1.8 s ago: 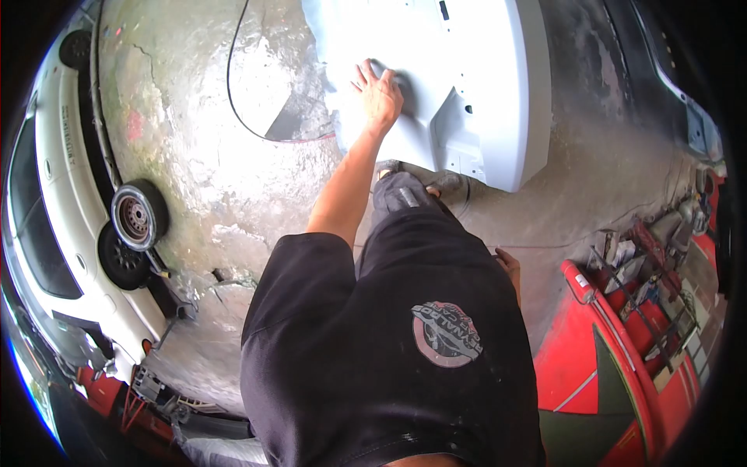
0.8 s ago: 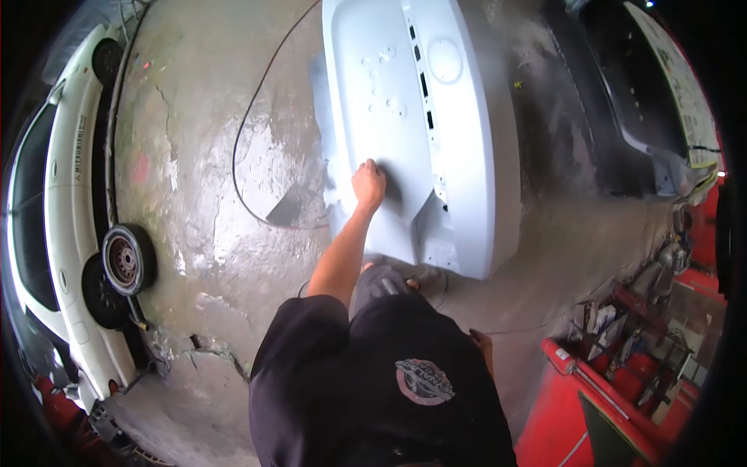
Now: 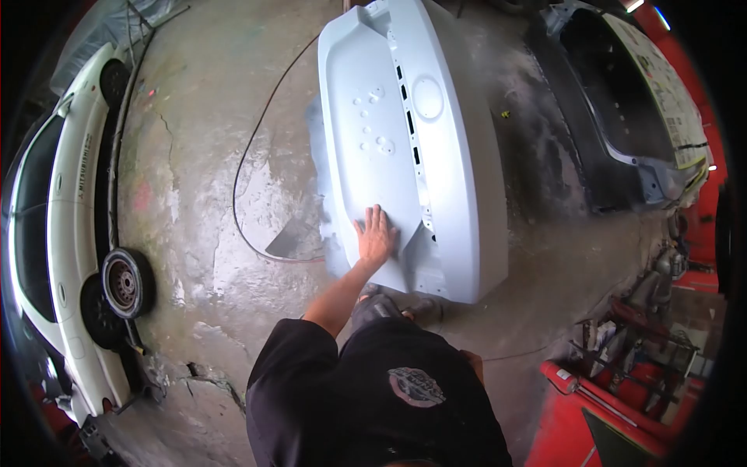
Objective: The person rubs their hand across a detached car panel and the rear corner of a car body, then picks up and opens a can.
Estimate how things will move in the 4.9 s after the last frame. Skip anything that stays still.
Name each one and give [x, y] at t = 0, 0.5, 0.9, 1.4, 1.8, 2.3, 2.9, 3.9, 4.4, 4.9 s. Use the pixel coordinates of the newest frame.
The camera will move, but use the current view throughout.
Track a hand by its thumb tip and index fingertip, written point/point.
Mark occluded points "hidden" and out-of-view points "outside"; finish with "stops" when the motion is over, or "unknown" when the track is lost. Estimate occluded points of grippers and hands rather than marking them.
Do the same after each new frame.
left hand: [393, 230]/[381, 211] [396, 230]/[379, 210] [372, 220]/[355, 205] [393, 267]/[384, 246] [406, 255]/[392, 232] [402, 310]/[397, 298] [397, 328]/[390, 315] [408, 332]/[399, 332] [478, 317]/[469, 327] [539, 267]/[531, 269]
right hand: [459, 359]/[459, 352] [462, 356]/[462, 350] [459, 358]/[461, 352] [459, 364]/[457, 358] [459, 360]/[457, 353] [472, 352]/[470, 344] [485, 359]/[482, 351] [501, 346]/[498, 342] [552, 333]/[550, 328] [557, 293]/[552, 290]

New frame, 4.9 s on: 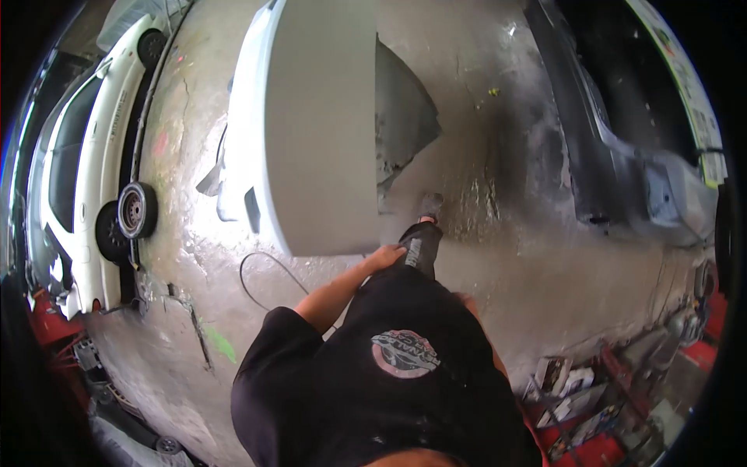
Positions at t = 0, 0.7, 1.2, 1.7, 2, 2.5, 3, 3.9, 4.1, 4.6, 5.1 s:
left hand: [405, 248]/[403, 249] [457, 125]/[454, 128] [462, 72]/[462, 79] [422, 30]/[429, 42] [400, 9]/[405, 18] [402, 16]/[409, 21] outside outside outside outside outside
right hand: [455, 298]/[452, 293] [537, 132]/[532, 133] [545, 51]/[541, 52] outside/[462, 1] outside outside outside outside outside outside/[265, 1] outside/[265, 6]

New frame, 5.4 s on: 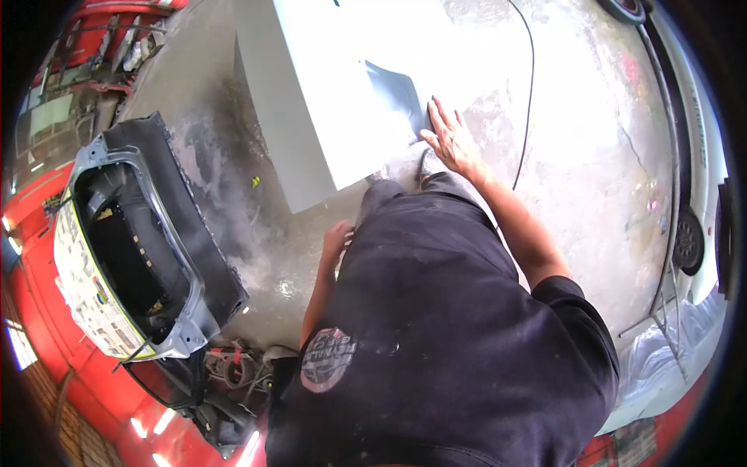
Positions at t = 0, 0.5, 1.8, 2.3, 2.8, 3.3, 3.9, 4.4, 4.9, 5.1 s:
right hand: [424, 132]/[434, 103] [427, 96]/[423, 82] [439, 163]/[428, 132] [437, 173]/[435, 134] [431, 173]/[422, 141] [419, 180]/[401, 151] [418, 173]/[409, 141] [429, 168]/[423, 146] [423, 165]/[418, 133] [420, 161]/[414, 128]

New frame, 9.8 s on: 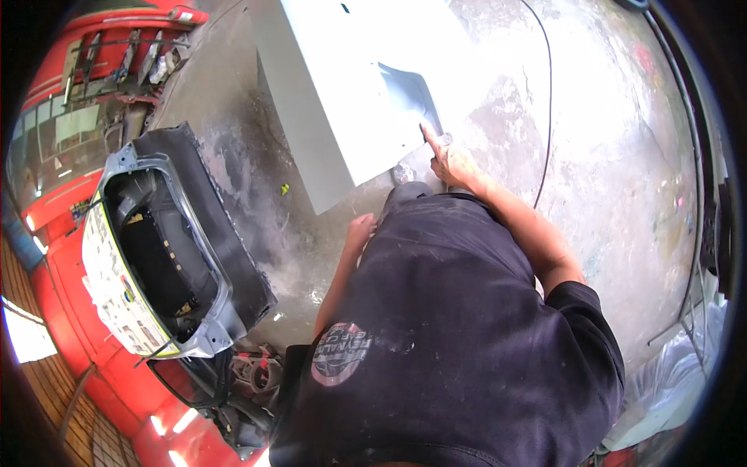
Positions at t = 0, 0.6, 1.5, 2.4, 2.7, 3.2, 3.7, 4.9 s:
right hand: [439, 161]/[428, 124] [438, 160]/[428, 123] [452, 160]/[446, 128] [473, 141]/[466, 110] [464, 151]/[452, 121] [486, 141]/[496, 108] [455, 177]/[440, 150] [476, 181]/[477, 182]

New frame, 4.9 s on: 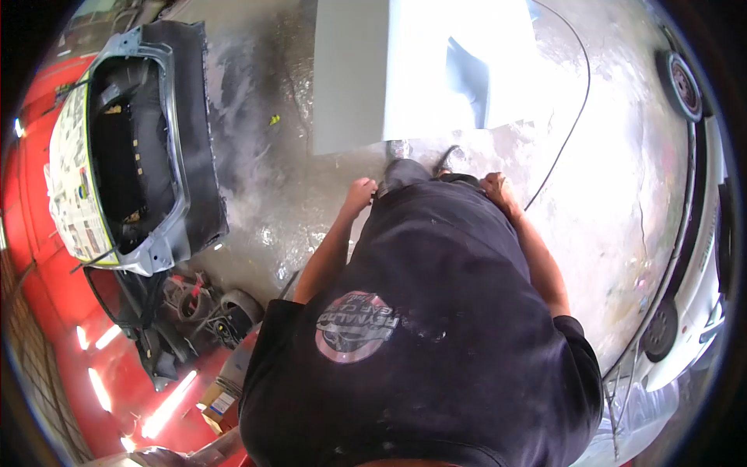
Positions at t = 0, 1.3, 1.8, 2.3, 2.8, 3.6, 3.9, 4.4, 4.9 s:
left hand: [373, 182]/[376, 190] [434, 57]/[433, 16] [447, 9]/outside [440, 110]/[444, 65] [398, 202]/[417, 194] [315, 190]/[310, 174] [333, 155]/[318, 124] [359, 47]/[346, 34] [359, 16]/[348, 11]
right hand: [485, 184]/[484, 185] [503, 189]/[502, 182] [508, 212]/[507, 206] [508, 185]/[505, 180] [491, 190]/[488, 186] [429, 196]/[433, 191] [423, 210]/[427, 204] [465, 201]/[465, 203] [504, 219]/[503, 222]

